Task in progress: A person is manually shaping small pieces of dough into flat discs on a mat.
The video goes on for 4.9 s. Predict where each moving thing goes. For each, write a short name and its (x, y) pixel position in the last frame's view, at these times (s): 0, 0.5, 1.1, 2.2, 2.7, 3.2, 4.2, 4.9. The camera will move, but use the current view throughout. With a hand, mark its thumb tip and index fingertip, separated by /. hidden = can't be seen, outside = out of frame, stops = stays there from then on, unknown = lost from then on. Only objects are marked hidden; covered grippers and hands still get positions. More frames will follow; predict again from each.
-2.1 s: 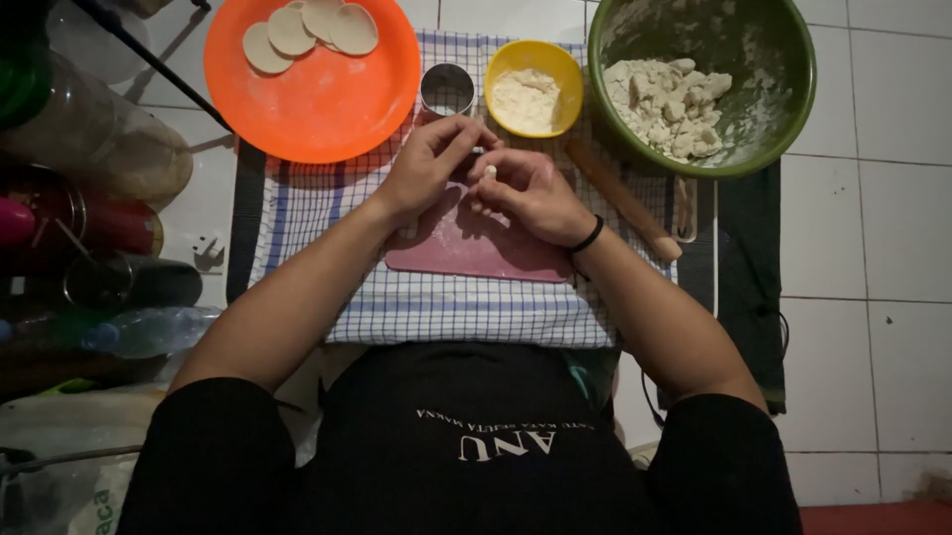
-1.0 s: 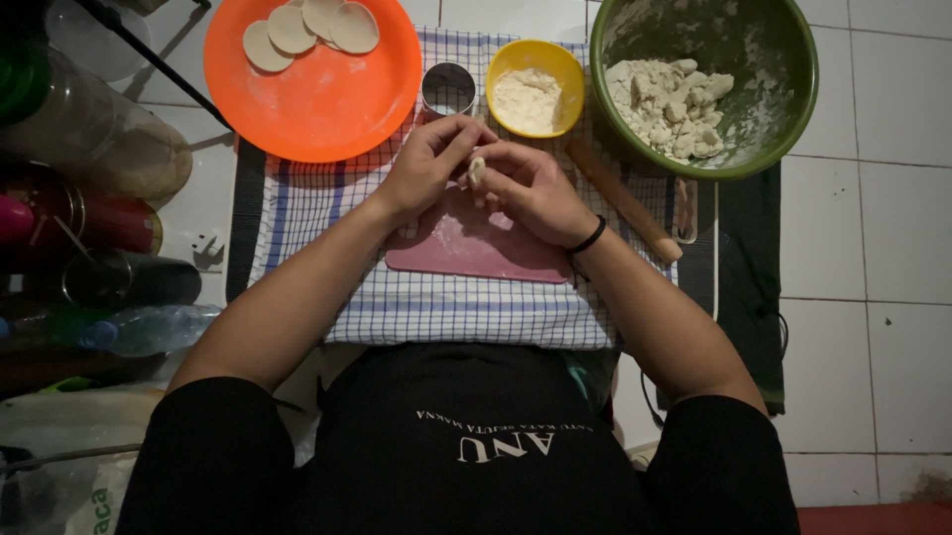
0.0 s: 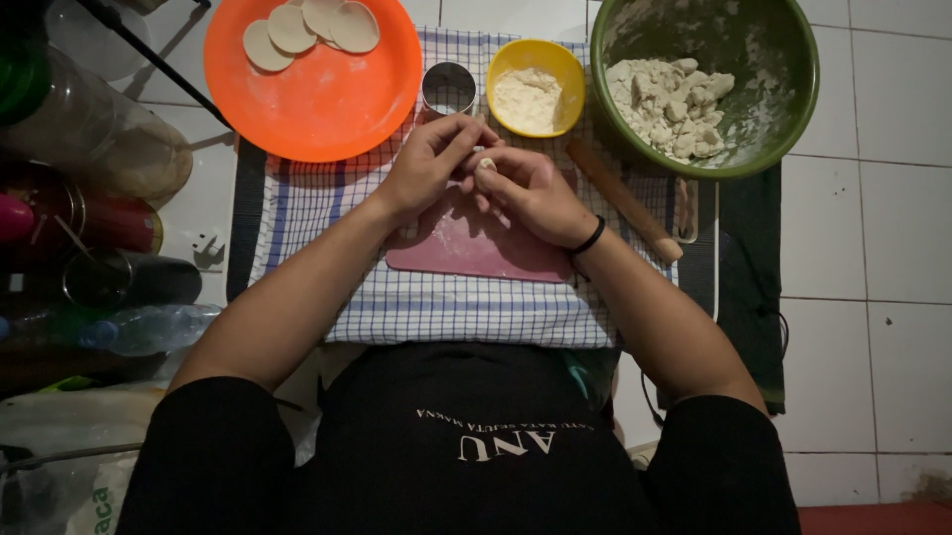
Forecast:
left hand: (477, 120)/(495, 135) (477, 121)/(496, 135) (476, 122)/(496, 139) (476, 125)/(496, 138) (476, 124)/(496, 139) (474, 121)/(494, 134) (473, 124)/(491, 125) (490, 144)/(487, 142)
right hand: (484, 170)/(469, 166) (486, 173)/(469, 174) (498, 151)/(467, 167) (493, 161)/(474, 161) (489, 162)/(470, 161) (492, 160)/(467, 170) (484, 162)/(475, 138) (489, 163)/(494, 136)

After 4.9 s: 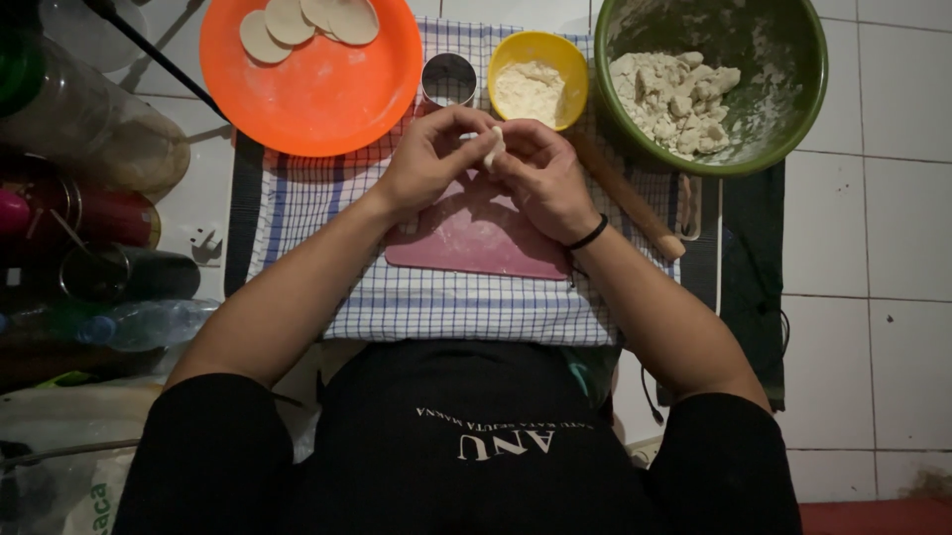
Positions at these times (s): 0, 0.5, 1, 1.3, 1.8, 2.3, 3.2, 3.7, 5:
left hand: (493, 137)/(490, 135) (493, 135)/(492, 134) (493, 138)/(497, 131) (498, 144)/(500, 137) (496, 142)/(498, 136) (498, 147)/(500, 140) (496, 145)/(498, 138) (499, 145)/(501, 145) (465, 124)/(483, 130)
right hand: (492, 157)/(497, 129) (471, 162)/(489, 128) (473, 162)/(491, 129) (479, 161)/(502, 128) (477, 162)/(503, 133) (482, 159)/(506, 134) (477, 162)/(503, 138) (478, 162)/(503, 137) (482, 171)/(489, 140)

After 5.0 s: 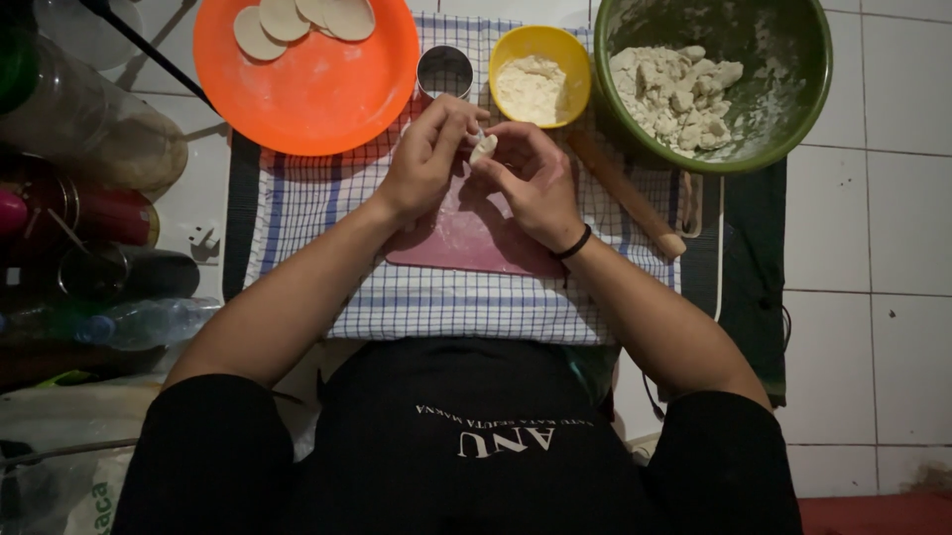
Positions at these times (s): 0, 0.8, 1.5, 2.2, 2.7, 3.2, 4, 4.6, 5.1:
left hand: (462, 120)/(480, 126) (475, 135)/(471, 134) (487, 158)/(479, 158) (479, 140)/(473, 151) (472, 131)/(470, 143) (459, 121)/(459, 137) (486, 144)/(475, 163) (489, 157)/(489, 158) (490, 151)/(496, 134)

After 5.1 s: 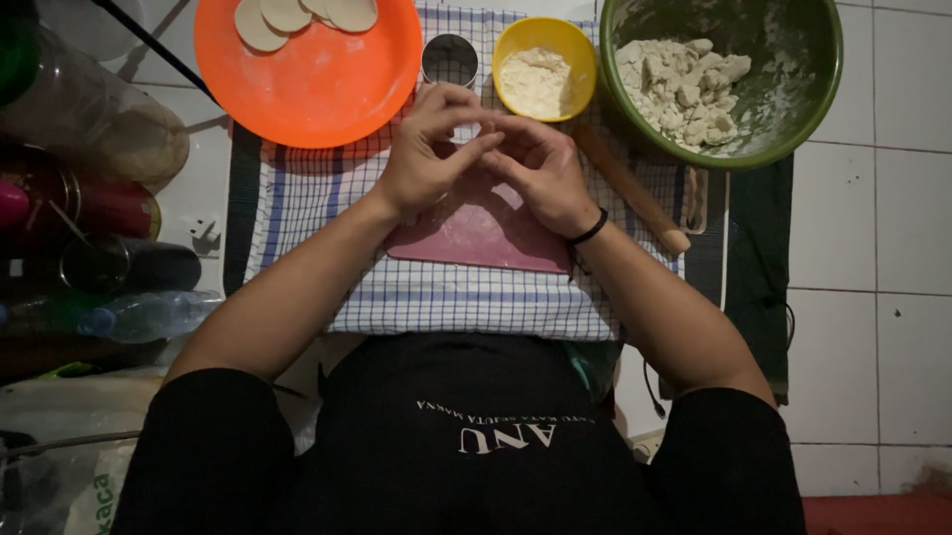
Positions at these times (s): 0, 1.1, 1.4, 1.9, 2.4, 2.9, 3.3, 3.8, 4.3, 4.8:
small piece of pale dough: hidden (496, 133) (514, 116) (503, 120) (493, 124) (483, 128) (484, 130) (482, 132) (491, 135) (493, 136)
left hand: (493, 141)/(500, 124) (480, 126)/(482, 93) (472, 117)/(472, 118) (494, 166)/(500, 143) (492, 149)/(494, 147) (488, 141)/(491, 144) (495, 141)/(493, 103) (488, 138)/(494, 118) (491, 146)/(483, 131) (482, 133)/(476, 121)
right hand: (487, 163)/(484, 122) (496, 152)/(491, 116) (509, 135)/(512, 97) (487, 165)/(476, 136) (487, 161)/(478, 133) (494, 156)/(482, 126) (492, 155)/(486, 126) (484, 164)/(493, 116) (488, 156)/(479, 125) (488, 158)/(483, 116)

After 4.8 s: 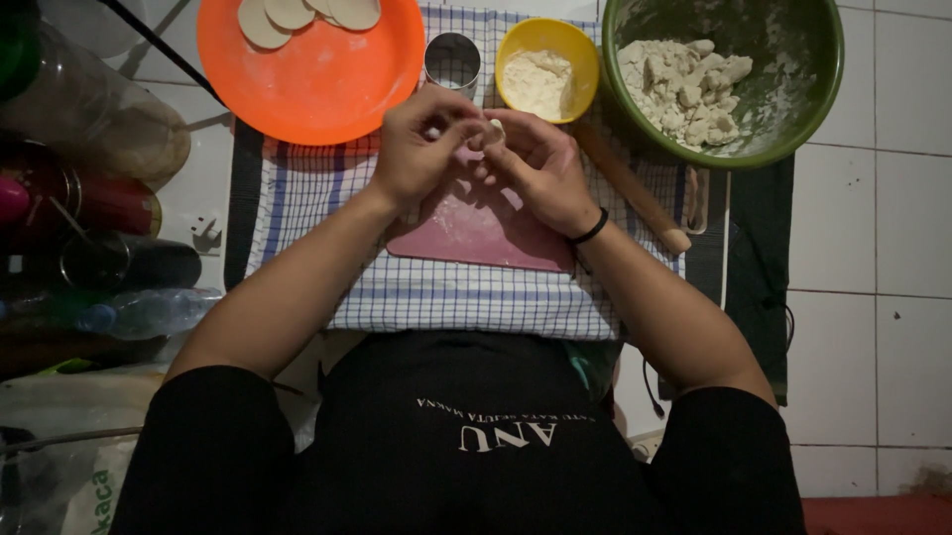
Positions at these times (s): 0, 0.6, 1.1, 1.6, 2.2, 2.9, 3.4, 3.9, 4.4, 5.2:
small piece of pale dough: (494, 132) (493, 138) (491, 149) (485, 146) (494, 143) (491, 139) (492, 145) (493, 149) (490, 151) (498, 150)
left hand: (483, 129)/(477, 118) (449, 89)/(460, 78) (462, 103)/(464, 64) (467, 107)/(474, 77) (473, 115)/(486, 91) stops
right hand: (489, 155)/(483, 113) (487, 154)/(481, 133) (485, 161)/(477, 143) (476, 184)/(472, 127) (494, 147)/(476, 138) (500, 145)/(483, 127) (490, 159)/(480, 138) (487, 160)/(480, 127) (490, 168)/(481, 136) (490, 166)/(478, 147)

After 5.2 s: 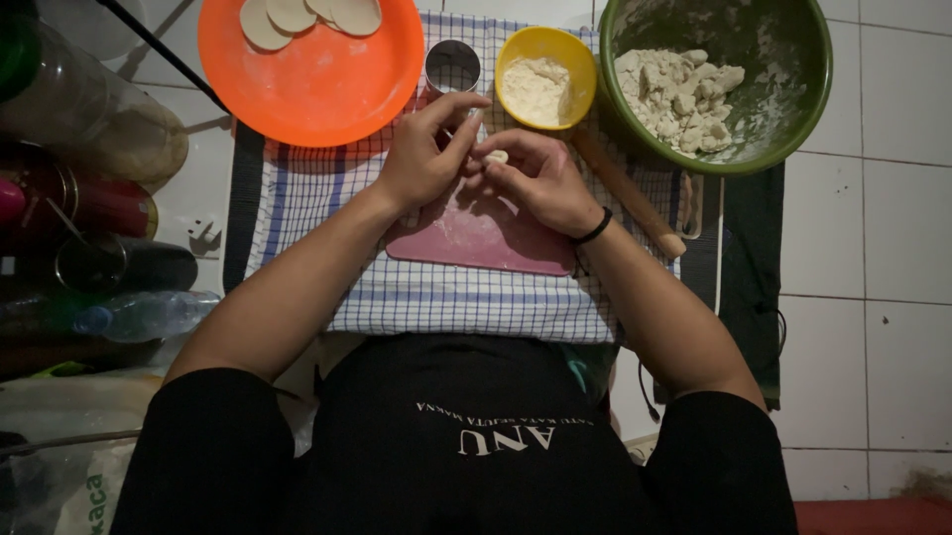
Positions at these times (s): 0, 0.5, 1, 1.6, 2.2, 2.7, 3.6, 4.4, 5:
right hand: (489, 171)/(477, 153) (492, 153)/(479, 147) (481, 175)/(475, 135) (496, 151)/(481, 150) (487, 174)/(481, 126) (490, 170)/(480, 156) (493, 158)/(479, 156) (483, 177)/(477, 129) (489, 173)/(486, 147)

